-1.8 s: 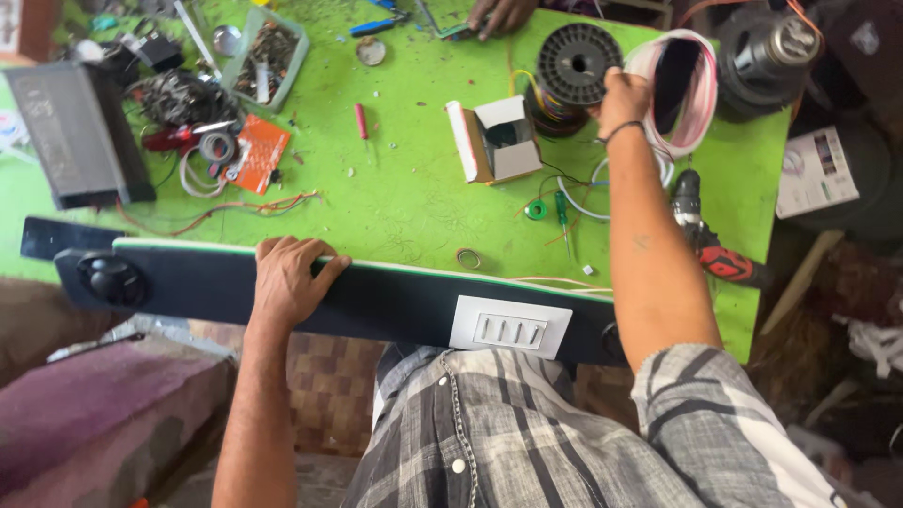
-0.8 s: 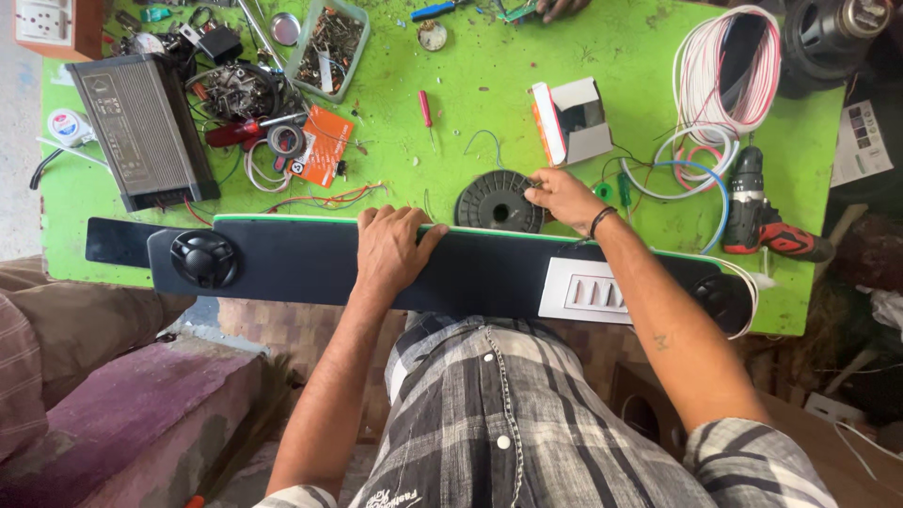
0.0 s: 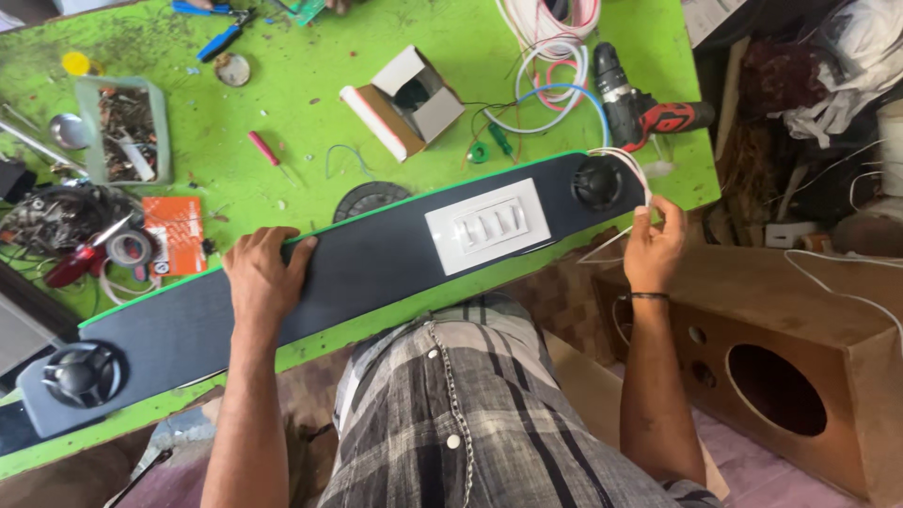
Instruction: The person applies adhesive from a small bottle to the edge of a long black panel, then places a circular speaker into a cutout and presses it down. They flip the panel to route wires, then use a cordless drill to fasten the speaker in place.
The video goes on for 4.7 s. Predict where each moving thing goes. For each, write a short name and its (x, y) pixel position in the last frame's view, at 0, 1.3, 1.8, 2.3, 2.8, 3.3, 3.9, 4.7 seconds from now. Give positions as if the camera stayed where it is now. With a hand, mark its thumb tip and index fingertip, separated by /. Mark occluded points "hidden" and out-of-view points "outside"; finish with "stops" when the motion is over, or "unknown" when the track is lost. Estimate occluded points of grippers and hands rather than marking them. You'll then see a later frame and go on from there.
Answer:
long black panel with speakers and switch plate: (339, 271) (398, 243) (386, 250) stops
blue and white LED strip with wire leads: (543, 127) (547, 115) (588, 63) (675, 83) (553, 220) (562, 208) (566, 205) (567, 199)
thin white cable: (642, 190) (679, 23) (662, 47) stops
left hand: (312, 240)/(295, 235) (510, 246)/(493, 236) (505, 240)/(491, 231) (549, 224)/(534, 205) (553, 166)/(560, 148) (580, 169)/(590, 149) (587, 181)/(606, 140) (608, 158)/(624, 150)
right hand: (635, 209)/(650, 198) (587, 40)/(600, 37) (613, 22)/(626, 18) (751, 41)/(740, 43) (626, 203)/(634, 216) (634, 160)/(641, 159) (643, 153)/(637, 139) (672, 194)/(663, 192)

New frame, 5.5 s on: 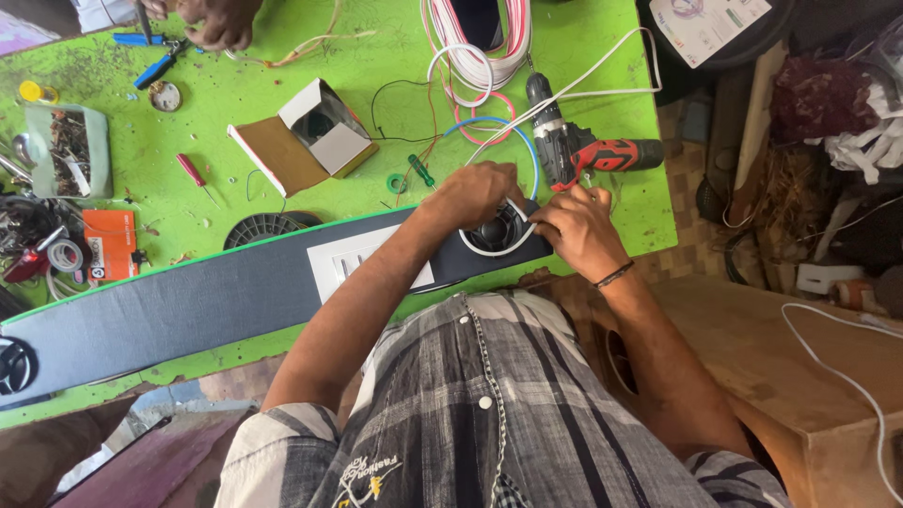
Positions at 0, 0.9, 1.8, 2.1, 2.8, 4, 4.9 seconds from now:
blue and white LED strip with wire leads: (473, 247) (512, 249) (521, 234) (523, 230) (508, 257) (462, 228) (472, 249)
left hand: (498, 201)/(522, 207) (511, 264)/(526, 205) (530, 256)/(526, 209) (530, 252)/(526, 210) (515, 219)/(522, 201) (455, 201)/(395, 154) (477, 201)/(495, 191)
right hand: (537, 231)/(534, 222) (541, 233)/(538, 210) (546, 223)/(537, 216) (544, 223)/(538, 209) (529, 230)/(536, 223) (522, 221)/(531, 222) (516, 257)/(517, 250)

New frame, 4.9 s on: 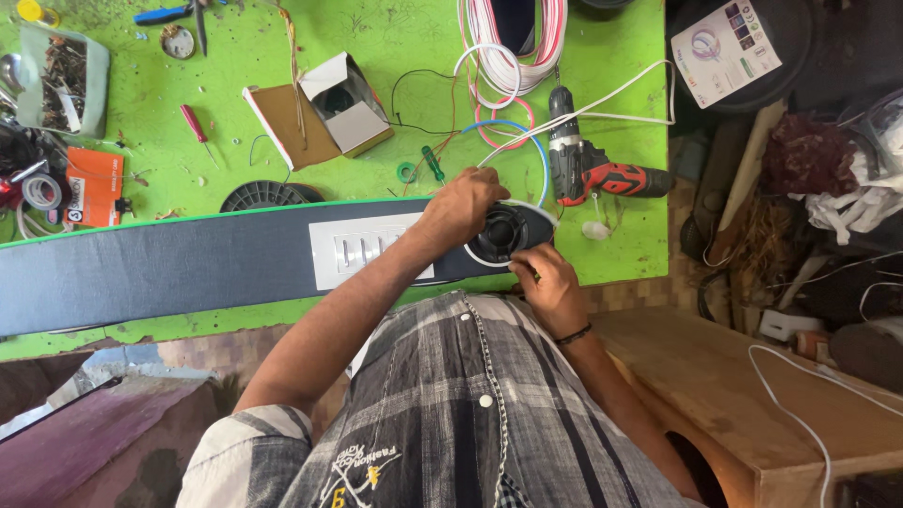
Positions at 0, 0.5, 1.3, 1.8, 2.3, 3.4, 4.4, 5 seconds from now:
blue and white LED strip with wire leads: (473, 251) (477, 255) (476, 252) (490, 255) (506, 256) (517, 206) (494, 200) (492, 203)
left hand: (484, 204)/(504, 197) (479, 215)/(493, 195) (496, 227)/(515, 195) (505, 270)/(510, 196) (510, 278)/(511, 198) (485, 276)/(518, 193) (474, 250)/(475, 236) (477, 258)/(480, 231)
right hand: (515, 266)/(516, 259) (513, 269)/(517, 261) (530, 264)/(529, 256) (546, 250)/(541, 240) (553, 242)/(551, 234) (539, 284)/(545, 280) (522, 193)/(521, 186) (530, 209)/(538, 204)

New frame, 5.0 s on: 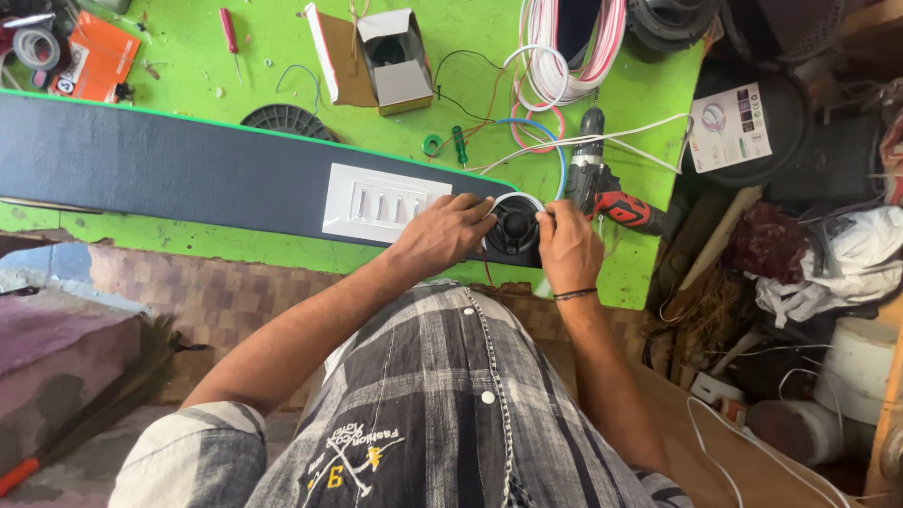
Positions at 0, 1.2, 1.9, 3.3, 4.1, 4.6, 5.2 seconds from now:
blue and white LED strip with wire leads: (508, 196) (517, 197) (523, 199) (552, 252) (677, 277) (495, 129) (495, 184)
left hand: (480, 245)/(489, 220) (478, 239)/(490, 229) (484, 245)/(485, 243) (476, 159)/(491, 151) (477, 215)/(494, 161) (508, 146)/(520, 129) (445, 232)/(473, 211)
right hand: (541, 212)/(550, 209) (519, 280)/(527, 266) (501, 270)/(510, 264) (658, 253)/(649, 228) (733, 181)/(722, 172) (551, 233)/(555, 193) (542, 223)/(550, 227)

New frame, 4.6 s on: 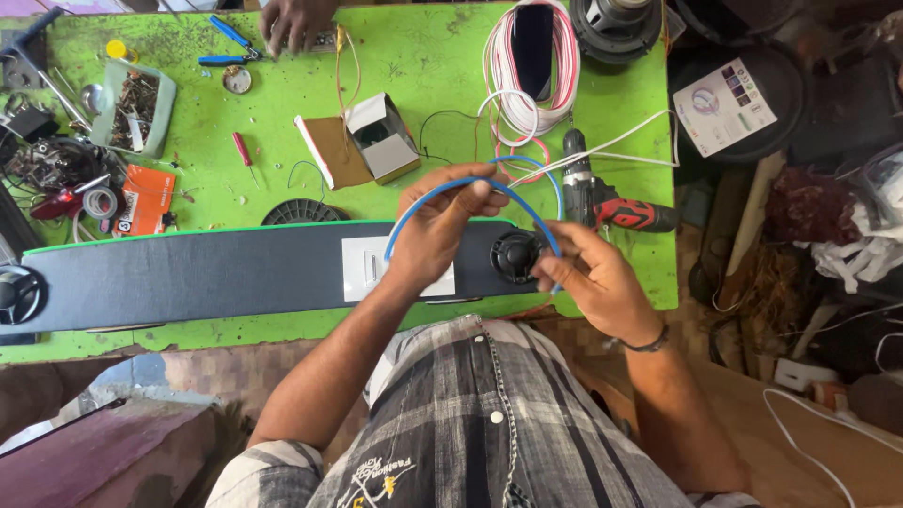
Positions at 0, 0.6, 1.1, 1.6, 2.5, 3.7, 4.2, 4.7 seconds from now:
blue and white LED strip with wire leads: (473, 181) (496, 222) (506, 226) (509, 229) (509, 225) (513, 222) (524, 224) (528, 226)
left hand: (486, 193)/(494, 175) (460, 275)/(481, 251) (469, 290)/(480, 262) (469, 282)/(474, 267) (480, 271)/(491, 248) (482, 249)/(486, 244) (486, 245)/(495, 240) (488, 251)/(505, 240)
right hand: (547, 259)/(544, 221) (550, 246)/(558, 249) (538, 281)/(552, 265) (520, 300)/(518, 290) (536, 293)/(530, 282) (527, 290)/(530, 284) (518, 295)/(542, 284) (504, 286)/(529, 285)

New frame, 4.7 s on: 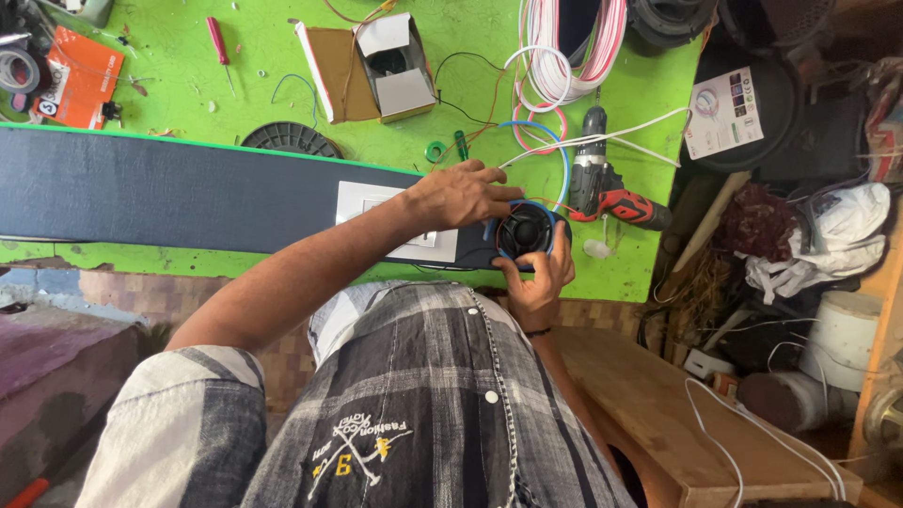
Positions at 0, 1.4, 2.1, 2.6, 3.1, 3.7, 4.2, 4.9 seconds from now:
blue and white LED strip with wire leads: (533, 203) (532, 205) (530, 210) (523, 211) (522, 211) (522, 211) (519, 210) (515, 208)
left hand: (490, 222)/(508, 213) (487, 231)/(493, 223) (484, 249)/(483, 240) (477, 253)/(482, 239) (476, 253)/(476, 241) (476, 255)/(477, 237) (470, 252)/(475, 239) (461, 245)/(466, 236)
right hand: (496, 259)/(520, 262) (500, 264)/(518, 267) (489, 270)/(511, 274) (490, 273)/(502, 273) (487, 270)/(499, 274) stops

